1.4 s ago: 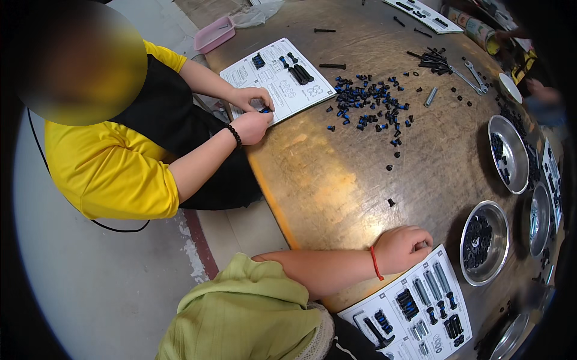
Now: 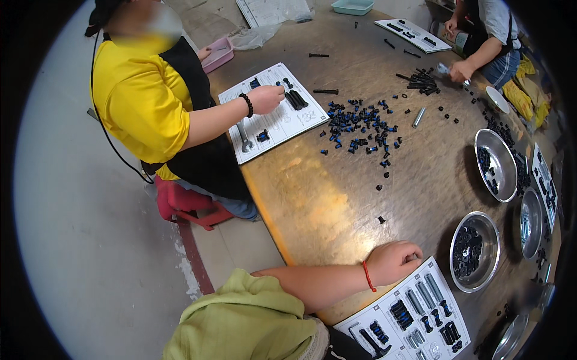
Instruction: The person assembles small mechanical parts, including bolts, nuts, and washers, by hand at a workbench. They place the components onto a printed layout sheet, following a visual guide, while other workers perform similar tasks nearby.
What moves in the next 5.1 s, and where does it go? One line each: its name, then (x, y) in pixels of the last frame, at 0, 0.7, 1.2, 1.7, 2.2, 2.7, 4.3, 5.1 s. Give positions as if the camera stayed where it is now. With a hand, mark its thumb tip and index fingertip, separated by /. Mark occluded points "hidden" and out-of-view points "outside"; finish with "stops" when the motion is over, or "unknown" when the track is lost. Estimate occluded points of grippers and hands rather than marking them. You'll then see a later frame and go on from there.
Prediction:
printed layout sheet with bolts, washers and tools: (411, 319) (411, 319) (411, 319) (406, 327) (406, 328) (407, 328) stops
left hand: (418, 263)/(418, 257) (410, 260)/(412, 254) (401, 282)/(404, 259) (408, 276)/(405, 262) (406, 269)/(408, 266) (407, 265)/(412, 273) (382, 293)/(400, 296) (273, 308)/(285, 317)
right hand: outside outside outside outside outside outside (405, 331)/(418, 335) (310, 187)/(306, 182)

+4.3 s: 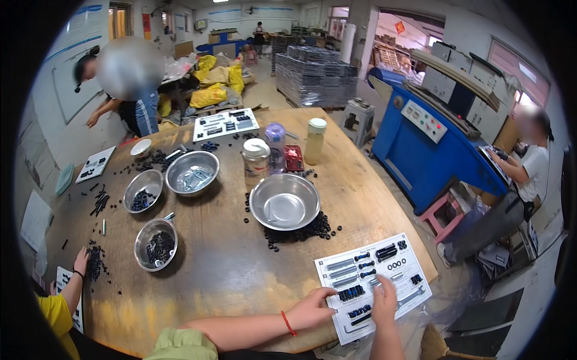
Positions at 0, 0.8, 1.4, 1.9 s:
left hand: (332, 312)/(338, 296) outside outside outside
right hand: (372, 290)/(377, 277) (205, 350)/(199, 351) outside/(163, 358) outside/(160, 358)

